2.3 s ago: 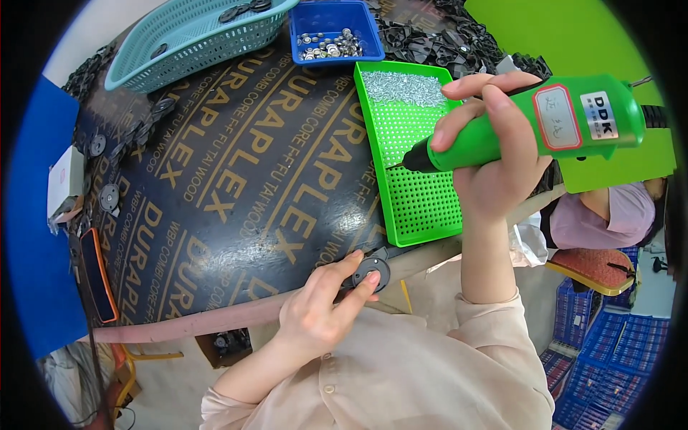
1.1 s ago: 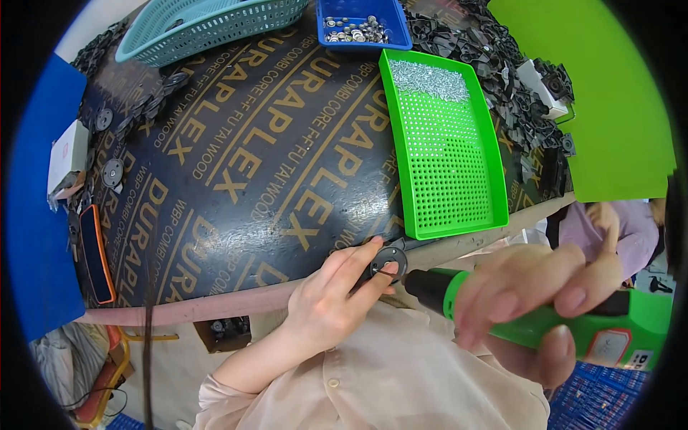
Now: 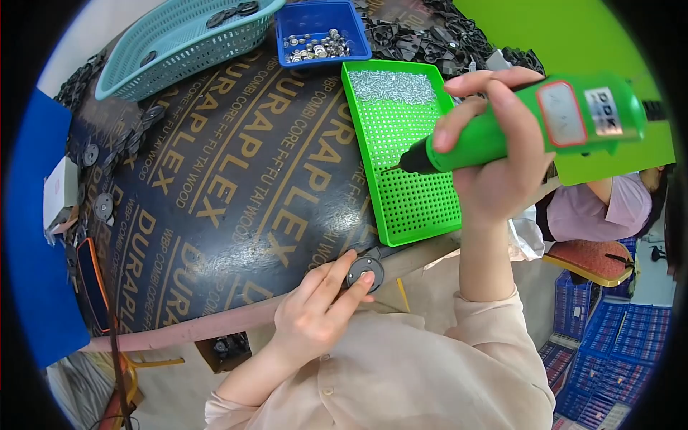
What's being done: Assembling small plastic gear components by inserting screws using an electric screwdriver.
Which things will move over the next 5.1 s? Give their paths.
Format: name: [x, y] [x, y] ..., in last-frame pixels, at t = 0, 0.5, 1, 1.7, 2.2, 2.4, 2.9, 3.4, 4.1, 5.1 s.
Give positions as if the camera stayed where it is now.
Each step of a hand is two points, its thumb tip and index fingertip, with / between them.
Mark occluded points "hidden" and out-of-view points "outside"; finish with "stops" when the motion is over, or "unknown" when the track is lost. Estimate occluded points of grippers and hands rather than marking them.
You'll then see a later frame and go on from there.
green electric screwdriver: [527, 125] [524, 125] [540, 163] [523, 326] [562, 298] [561, 277] [577, 170] [544, 126] [553, 291] [540, 128]
round black plastic gear component: [365, 274] [367, 273] [367, 273] [370, 272] [263, 347] hidden hidden hidden hidden hidden
round black plastic gear component: [103, 205] [103, 205] [103, 205] [103, 205] [103, 205] [103, 205] [99, 212] [356, 277] [369, 267] [370, 267]
left hand: [358, 293]/[366, 274] [361, 295]/[368, 273] [364, 289]/[367, 271] [366, 284]/[366, 266] [270, 372]/[257, 345] [160, 351]/[132, 329] [110, 203]/[96, 203] [354, 278]/[361, 246] [365, 287]/[372, 265] [370, 282]/[370, 265]
right hand: [505, 95]/[489, 77] [487, 92]/[472, 85] [549, 139]/[529, 96] [500, 354]/[521, 314] [590, 311]/[601, 271] [587, 281]/[589, 240] [578, 140]/[574, 115] [518, 94]/[516, 83] [558, 301]/[574, 253] [521, 95]/[517, 83]

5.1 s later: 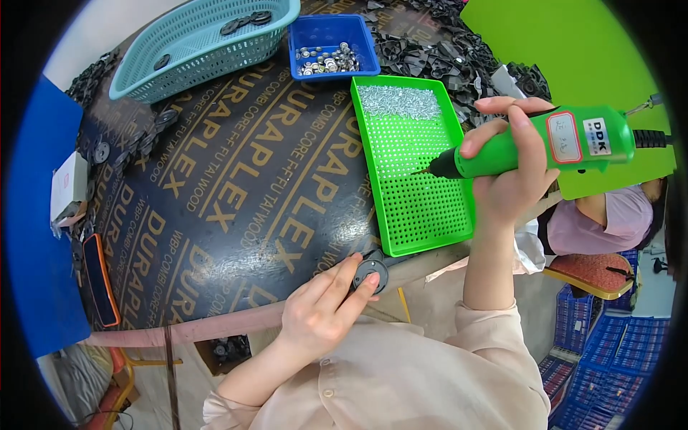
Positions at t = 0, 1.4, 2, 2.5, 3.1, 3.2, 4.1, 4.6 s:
green electric screwdriver: [534, 144] [510, 311] [551, 170] [531, 140] [529, 141] [531, 145] [524, 330] [527, 290]
right hand: [517, 113]/[514, 101] [500, 330]/[517, 288] [558, 143]/[545, 118] [505, 108]/[504, 96] [503, 112]/[500, 98] [513, 116]/[507, 99] [485, 332]/[506, 301] [520, 293]/[530, 248]

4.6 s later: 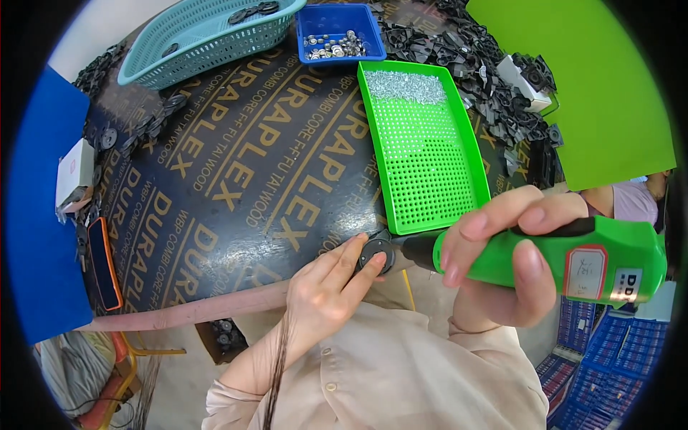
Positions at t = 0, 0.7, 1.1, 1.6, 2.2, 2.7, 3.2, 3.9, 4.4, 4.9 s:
green electric screwdriver: [537, 258] [526, 260] [571, 261] [583, 239] [535, 115] [529, 114] [534, 119] [542, 267] [536, 119] [524, 113]
round black plastic gear component: [376, 256] [375, 257] [236, 355] hidden hidden hidden hidden hidden hidden hidden
round black plastic gear component: [155, 127] [155, 127] [155, 127] [153, 126] [355, 256] [373, 257] stops
left hand: [371, 274]/[377, 255] [371, 273]/[373, 256] [245, 377]/[235, 346] [159, 141]/[150, 122] [335, 280]/[355, 255] [362, 280]/[375, 259] [373, 280]/[374, 256] stops
right hand: [530, 262]/[538, 213] [507, 263]/[516, 216] [596, 271]/[597, 236] [602, 234]/[605, 197] [507, 86]/[508, 72] [502, 86]/[500, 74] [522, 93]/[517, 79] [507, 272]/[525, 236] [519, 88]/[516, 74] [496, 84]/[490, 72]

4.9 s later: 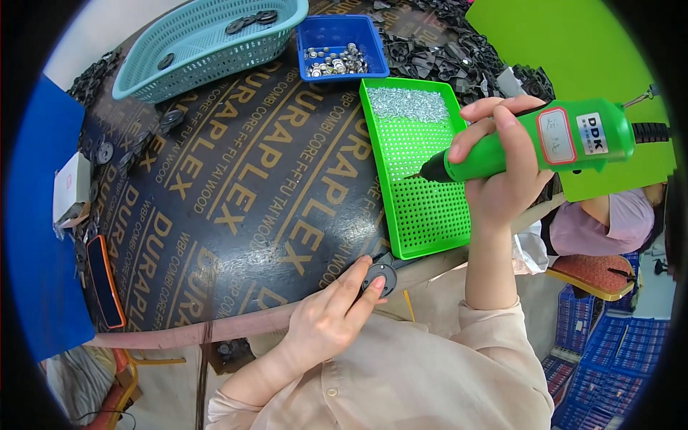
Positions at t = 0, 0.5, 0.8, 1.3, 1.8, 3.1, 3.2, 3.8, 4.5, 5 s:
green electric screwdriver: [529, 143] [543, 293] [513, 316] [508, 342] [580, 253] [527, 164] [526, 164] [531, 319] [548, 326] [557, 298]
round black plastic gear component: [380, 278] [379, 277] [379, 277] [380, 277] [379, 279] [379, 278] [379, 278] [381, 277] [309, 338] hidden
left hand: [377, 295]/[375, 279] [377, 295]/[375, 278] [375, 295]/[372, 279] [372, 294]/[373, 280] [380, 294]/[378, 278] [373, 297]/[379, 279] [374, 297]/[379, 279] [377, 293]/[377, 276] [318, 357]/[312, 341] [131, 218]/[109, 185]
right hand: [503, 114]/[497, 100] [564, 299]/[576, 245] [494, 344]/[518, 294] [440, 368]/[478, 323] [626, 339]/[628, 182] [495, 136]/[491, 116] [493, 136]/[489, 117] [531, 353]/[549, 310] [568, 359]/[576, 314] [570, 313]/[574, 276]

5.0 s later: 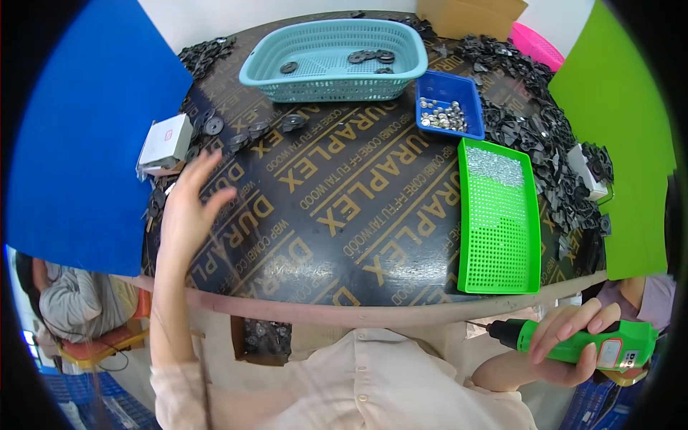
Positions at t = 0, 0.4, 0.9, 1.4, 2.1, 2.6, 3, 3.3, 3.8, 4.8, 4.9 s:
green electric screwdriver: [577, 341] [594, 341] [581, 214] [577, 213] [588, 308] [556, 328] [594, 299] [590, 219] [593, 248] [582, 316] [599, 264]
round black plastic gear component: [237, 142] [226, 155] [264, 215] [434, 309] stops
left hand: [229, 192]/[216, 157] [225, 166]/[222, 158] [259, 227]/[259, 210] [421, 324]/[437, 308] [428, 326]/[437, 308] [419, 322]/[435, 307] [415, 322]/[434, 307] [420, 322]/[438, 308] [425, 326]/[437, 311] [421, 321]/[436, 309] [420, 323]/[435, 310]
right hand: [585, 354]/[594, 325] [608, 346]/[614, 320] [568, 191]/[569, 178] [561, 186]/[560, 178] [616, 310]/[621, 276] [537, 333]/[556, 310] [606, 286]/[607, 254] [586, 193]/[585, 181] [611, 226]/[608, 200] [602, 332]/[608, 289] [620, 249]/[616, 216]

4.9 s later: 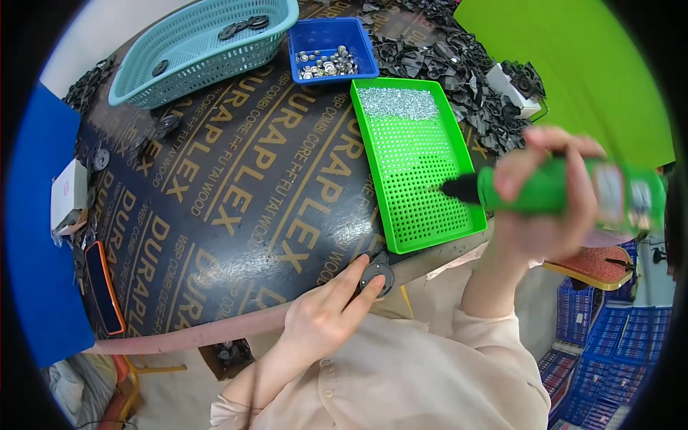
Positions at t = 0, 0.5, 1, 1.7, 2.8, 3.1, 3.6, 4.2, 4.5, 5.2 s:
green electric screwdriver: [559, 191] [526, 130] [560, 182] [529, 314] [564, 296] [567, 298] [570, 268] [576, 252] [574, 254] [576, 258]
round black plastic gear component: [138, 146] [138, 146] [138, 146] [138, 146] [138, 146] [138, 146] [143, 153] [250, 242] stops
left hand: [362, 296]/[373, 279] [362, 293]/[374, 275] [367, 293]/[377, 278] [363, 292]/[375, 275] [220, 391]/[202, 374] [142, 242]/[124, 214] [147, 162]/[144, 148] [249, 270]/[250, 240] [238, 228]/[231, 190] [218, 115]/[216, 114]
right hand: [584, 170]/[569, 130] [512, 104]/[506, 94] [594, 158]/[580, 120] [531, 343]/[542, 300] [578, 302]/[581, 270] [581, 299]/[583, 269] [581, 266]/[582, 236] [598, 256]/[598, 222] [598, 253]/[596, 222] [594, 261]/[594, 233]

